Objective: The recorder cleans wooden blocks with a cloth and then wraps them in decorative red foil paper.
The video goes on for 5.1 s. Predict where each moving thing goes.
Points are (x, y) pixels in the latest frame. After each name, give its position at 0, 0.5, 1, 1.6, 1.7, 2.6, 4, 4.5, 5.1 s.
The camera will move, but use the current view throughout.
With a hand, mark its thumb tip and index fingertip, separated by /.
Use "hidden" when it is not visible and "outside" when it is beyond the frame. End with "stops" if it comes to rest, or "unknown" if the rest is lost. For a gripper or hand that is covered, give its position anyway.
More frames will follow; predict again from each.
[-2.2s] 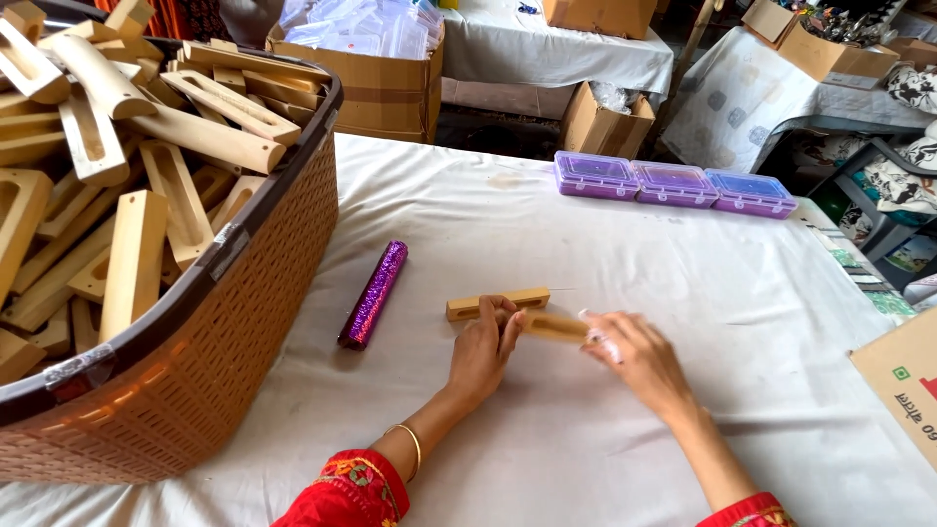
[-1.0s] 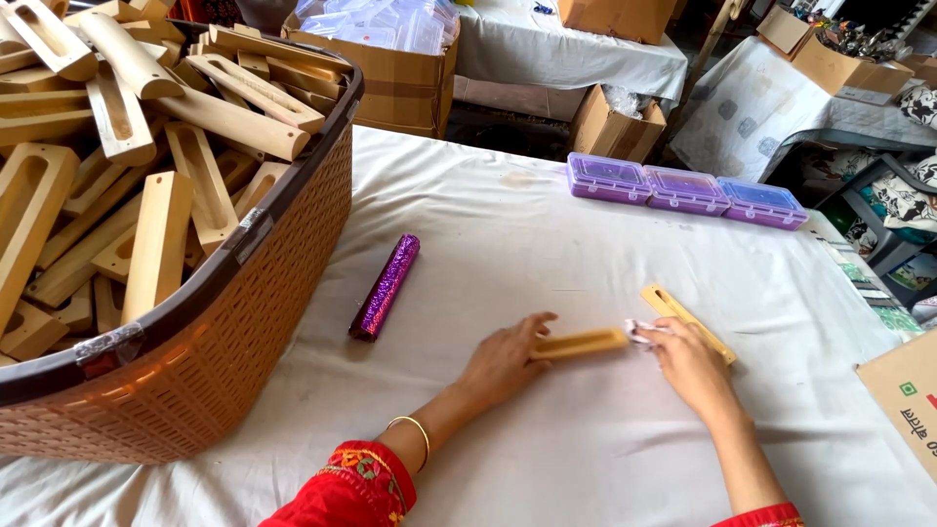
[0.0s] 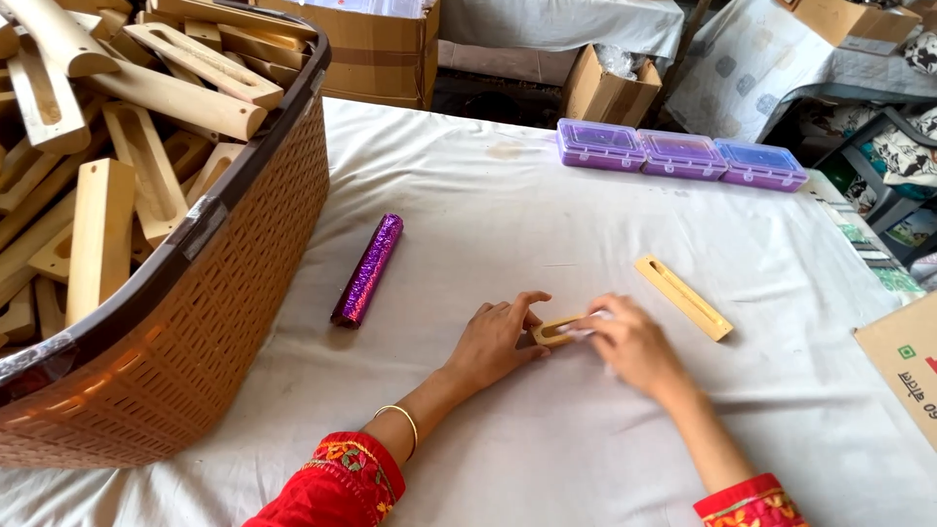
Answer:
small pinkish-white cloth: (589, 326) (580, 329) (572, 329) (601, 328) (615, 325) (595, 317) (552, 333) (565, 328) (573, 324)
left hand: (546, 355)/(545, 301) (542, 350)/(530, 292) (542, 348)/(530, 295) (544, 352)/(534, 303) (545, 352)/(535, 303) (542, 351)/(532, 300) (544, 351)/(536, 302) (537, 325)/(524, 307) (546, 341)/(538, 309)
right hand: (591, 338)/(575, 329) (598, 334)/(580, 323) (575, 348)/(570, 343) (588, 336)/(592, 326) (608, 325)/(614, 323) (593, 335)/(577, 327) (566, 344)/(550, 334) (579, 340)/(563, 317) (583, 346)/(569, 323)

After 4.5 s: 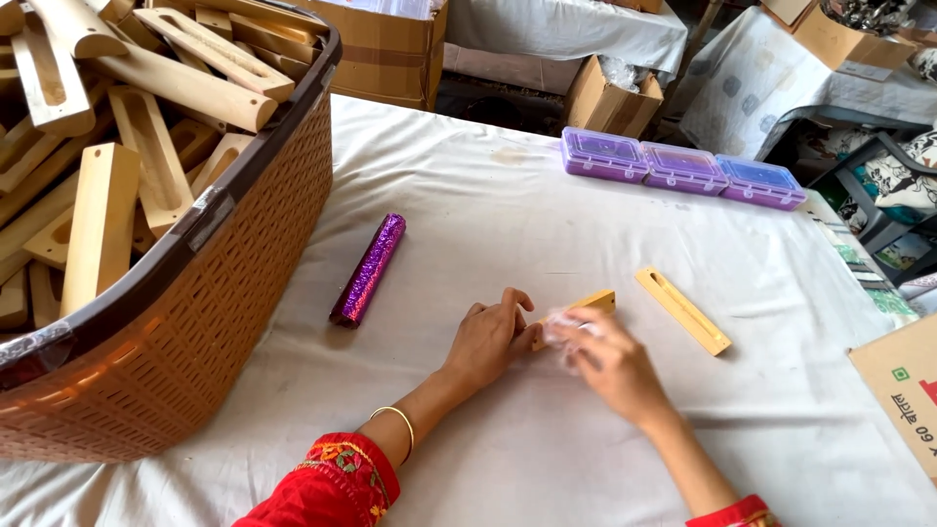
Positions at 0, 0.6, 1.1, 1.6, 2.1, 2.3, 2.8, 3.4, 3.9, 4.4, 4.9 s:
slotted wooden block: (574, 315) (574, 316) (572, 317) (582, 320) (568, 337) (581, 330) stops
small pinkish-white cloth: (565, 331) (572, 327) (569, 323) (550, 339) (572, 324) (614, 309) (617, 313) (571, 346) (569, 342) (575, 337) (594, 322)
left hand: (536, 327)/(524, 308) (546, 344)/(538, 311) (542, 351)/(539, 311) (536, 348)/(538, 310) (543, 342)/(535, 333) (551, 365)/(527, 341) (546, 362)/(536, 326) (544, 363)/(532, 327) (545, 363)/(534, 326) (541, 360)/(532, 324) (544, 342)/(534, 319)
right hand: (579, 344)/(563, 320) (582, 349)/(568, 326) (576, 348)/(563, 330) (560, 360)/(545, 342) (576, 342)/(562, 322) (618, 324)/(603, 304) (627, 322)/(615, 309) (580, 351)/(570, 341) (575, 353)/(562, 339) (582, 348)/(566, 330) (601, 330)/(583, 316)

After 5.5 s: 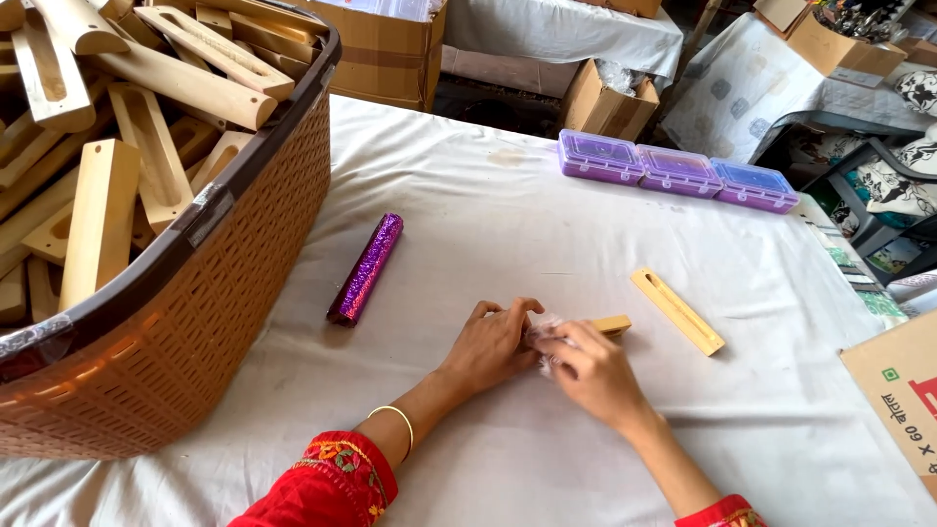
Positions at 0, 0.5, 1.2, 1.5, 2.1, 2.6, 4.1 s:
slotted wooden block: (678, 310) (678, 310) (678, 310) (678, 310) (678, 310) (678, 310) (589, 330)
slotted wooden block: (587, 328) (579, 330) (563, 337) (578, 332) (559, 339) (579, 336) (582, 346)
small pinkish-white cloth: (546, 338) (564, 340) (581, 341) (554, 345) (577, 339) (781, 321) (802, 342)
right hand: (559, 355)/(545, 340) (573, 353)/(560, 341) (585, 342)/(573, 328) (564, 351)/(558, 325) (568, 347)/(569, 321) (766, 322)/(781, 308) (600, 356)/(599, 313)

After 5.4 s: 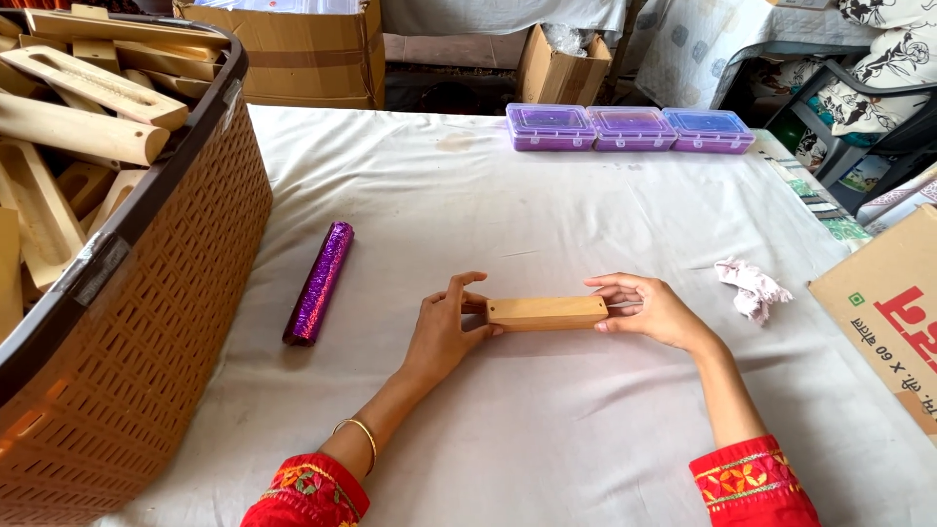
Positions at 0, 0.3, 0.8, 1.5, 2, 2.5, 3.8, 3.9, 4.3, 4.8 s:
right hand: (600, 332)/(586, 284) (603, 333)/(587, 280) (604, 334)/(590, 281) (600, 333)/(588, 281) (596, 333)/(585, 282) (596, 327)/(585, 279) outside outside outside outside

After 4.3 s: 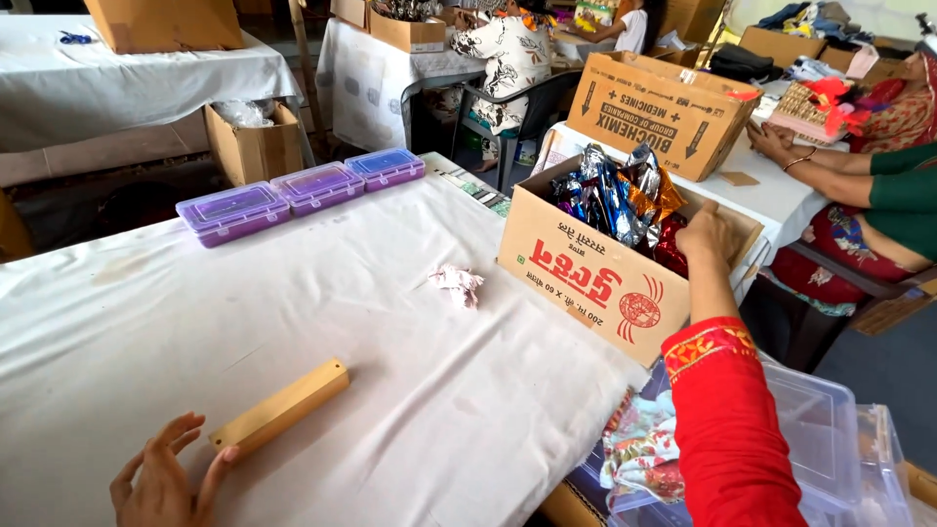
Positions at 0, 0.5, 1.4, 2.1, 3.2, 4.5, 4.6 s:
slotted wooden block: (278, 403) (277, 406) (281, 403) (108, 392) (219, 365) (259, 437) (257, 430)
slotted wooden block: (286, 417) (284, 420) (288, 418) (137, 399) (248, 378) (275, 458) (267, 454)
red and silver foil sheet: (674, 242) (673, 236) (704, 208) (322, 300) (252, 454) (233, 398) (221, 400)
left hand: (234, 454)/(187, 427) (233, 457)/(184, 425) (241, 456)/(219, 423) (96, 467)/(55, 453) (176, 454)/(151, 417) (207, 484)/(196, 447) (205, 480)/(191, 445)
right hand: (687, 234)/(713, 204) (692, 212)/(709, 194) (761, 188)/(792, 171) (258, 354)/(264, 348) (257, 521)/(215, 430) (301, 372)/(296, 373) (295, 421)/(288, 389)

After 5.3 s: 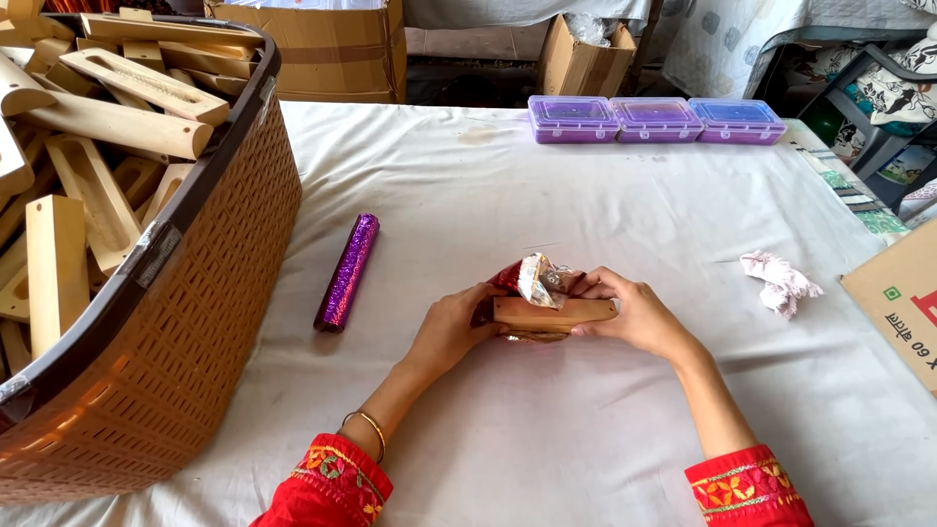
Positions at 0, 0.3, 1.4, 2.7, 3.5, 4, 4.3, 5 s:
slotted wooden block: (553, 310) (569, 280) (546, 277) (552, 312) (547, 316) (538, 316) (539, 315) (528, 321)
slotted wooden block: (550, 326) (564, 294) (538, 291) (547, 326) (542, 333) (538, 333) (539, 331) (533, 337)
red and silver foil sheet: (536, 283) (526, 291) (532, 309) (527, 306) (549, 284) (543, 281) (529, 281) (543, 298)
left hand: (502, 326)/(498, 292) (504, 329)/(487, 296) (505, 368)/(523, 315) (496, 335)/(489, 264) (504, 335)/(508, 267) (504, 342)/(494, 259) (496, 298)/(465, 257) (505, 340)/(500, 300)
right hand: (574, 333)/(579, 292) (585, 301)/(605, 267) (560, 309)/(574, 285) (568, 332)/(578, 304) (572, 340)/(587, 297) (568, 319)/(577, 266) (585, 284)/(604, 247) (572, 333)/(591, 277)

